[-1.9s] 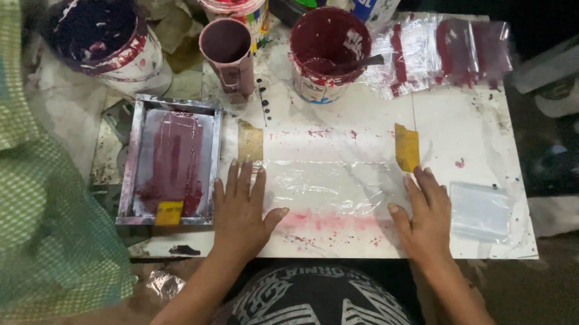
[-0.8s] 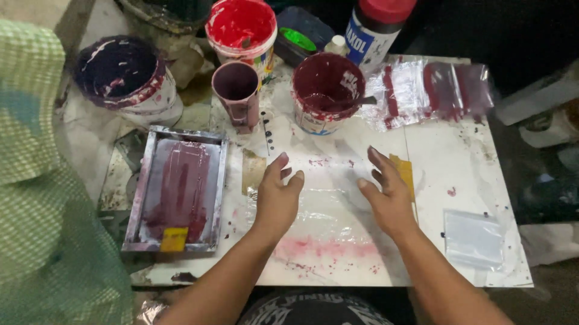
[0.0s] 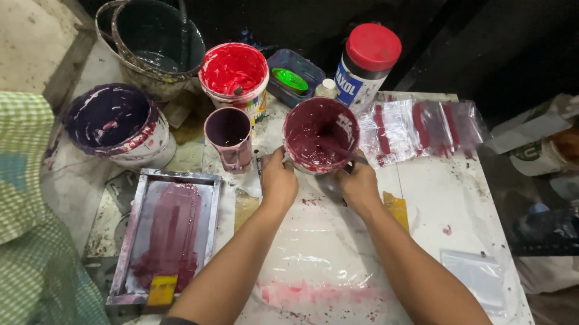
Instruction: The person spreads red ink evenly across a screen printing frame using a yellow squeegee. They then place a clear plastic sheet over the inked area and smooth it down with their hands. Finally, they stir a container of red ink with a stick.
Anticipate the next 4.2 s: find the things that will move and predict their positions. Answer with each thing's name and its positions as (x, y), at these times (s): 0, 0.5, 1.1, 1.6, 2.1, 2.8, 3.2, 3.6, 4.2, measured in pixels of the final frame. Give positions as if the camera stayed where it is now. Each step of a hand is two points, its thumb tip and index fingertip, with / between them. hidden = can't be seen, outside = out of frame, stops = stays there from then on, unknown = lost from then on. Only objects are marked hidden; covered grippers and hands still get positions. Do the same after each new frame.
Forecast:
paint-smeared tub of dark red ink: (320, 136) (344, 193) (332, 245) (341, 262) (337, 256) (333, 249) stops
ink-coated stirring stick: (344, 153) (344, 153) (344, 153) (358, 276) (369, 272) (359, 271) (365, 275) (377, 266) (370, 261)
left hand: (286, 164)/(287, 149) (281, 185)/(312, 175) (263, 211)/(312, 193) (283, 227)/(316, 215) (282, 224)/(313, 213) (279, 220)/(307, 208) (281, 220)/(309, 209) (283, 221)/(309, 209) (282, 214)/(306, 210)
right hand: (331, 169)/(338, 150) (353, 221)/(362, 196) outside/(422, 295) outside/(372, 314) (387, 323)/outside (380, 320)/(379, 302) (388, 320)/(385, 302) (395, 314)/(392, 308) (397, 309)/(390, 293)

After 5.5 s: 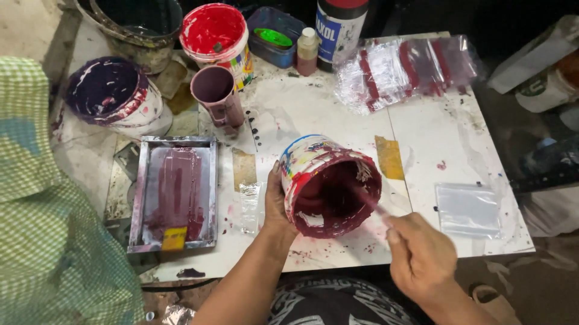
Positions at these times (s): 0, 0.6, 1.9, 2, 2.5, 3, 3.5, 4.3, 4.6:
paint-smeared tub of dark red ink: (330, 186) (331, 188) (330, 188) (331, 189) (330, 189) (329, 189) (332, 190) (333, 169) (337, 167)
ink-coated stirring stick: (373, 205) (365, 210) (351, 225) (378, 210) (363, 217) (352, 228) (359, 227) (378, 190) (381, 187)
left hand: (281, 163)/(301, 158) (281, 164)/(306, 159) (281, 163)/(305, 160) (282, 165)/(303, 159) (280, 165)/(300, 160) (279, 165)/(302, 160) (281, 166)/(305, 162) (287, 142)/(303, 145) (294, 139)/(314, 141)
right hand: (392, 232)/(387, 220) (383, 228)/(375, 217) (386, 251)/(372, 232) (399, 235)/(393, 222) (401, 237)/(386, 226) (382, 253)/(369, 241) (378, 250)/(365, 233) (391, 219)/(387, 206) (393, 212)/(387, 200)

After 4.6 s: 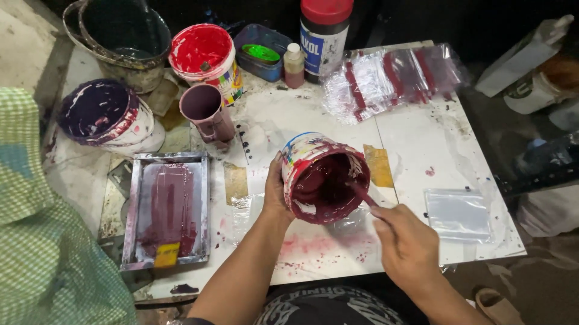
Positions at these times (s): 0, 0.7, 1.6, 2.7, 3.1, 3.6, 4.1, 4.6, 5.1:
ink-coated stirring stick: (365, 198) (345, 219) (359, 193) (339, 220) (346, 208) (341, 197) (331, 217) (349, 192) (340, 199)
right hand: (377, 222)/(372, 210) (361, 237)/(352, 229) (376, 218)/(370, 209) (356, 240)/(345, 231) (376, 236)/(363, 221) (354, 221)/(346, 204) (348, 237)/(340, 226) (357, 219)/(355, 203) (353, 225)/(344, 209)

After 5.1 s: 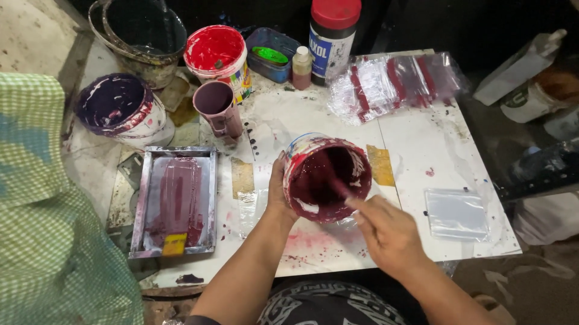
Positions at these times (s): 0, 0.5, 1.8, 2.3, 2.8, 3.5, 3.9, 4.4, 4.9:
ink-coated stirring stick: (346, 192) (339, 199) (355, 193) (365, 191) (364, 190) (361, 197) (357, 207) (355, 212) (352, 215)
right hand: (357, 217)/(349, 201) (356, 217)/(347, 202) (379, 211)/(369, 198) (386, 209)/(376, 196) (385, 209)/(375, 198) (385, 219)/(376, 207) (368, 220)/(359, 210) (383, 237)/(371, 228) (371, 231)/(360, 223)

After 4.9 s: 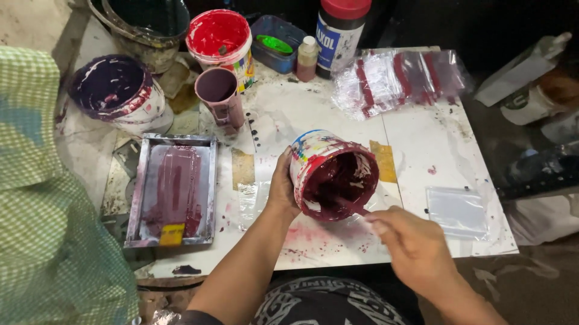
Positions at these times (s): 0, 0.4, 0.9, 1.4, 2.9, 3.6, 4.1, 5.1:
ink-coated stirring stick: (357, 209) (377, 193) (375, 201) (366, 205) (375, 204) (371, 202) (372, 205) (359, 212)
right hand: (376, 226)/(365, 218) (393, 219)/(388, 209) (388, 220)/(381, 214) (383, 227)/(376, 220) (393, 232)/(389, 219) (392, 228)/(386, 220) (392, 229)/(388, 222) (382, 230)/(373, 222)

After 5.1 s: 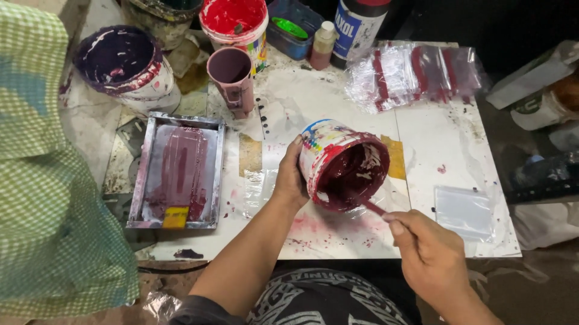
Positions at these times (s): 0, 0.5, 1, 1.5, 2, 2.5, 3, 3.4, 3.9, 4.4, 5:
right hand: (395, 226)/(386, 218) (391, 223)/(380, 216) (394, 222)/(384, 215) (388, 216)/(379, 210) (381, 218)/(373, 210) (393, 218)/(379, 210) (401, 216)/(388, 206) (380, 220)/(372, 216) (387, 221)/(373, 214) (394, 223)/(382, 213) (389, 216)/(382, 207)

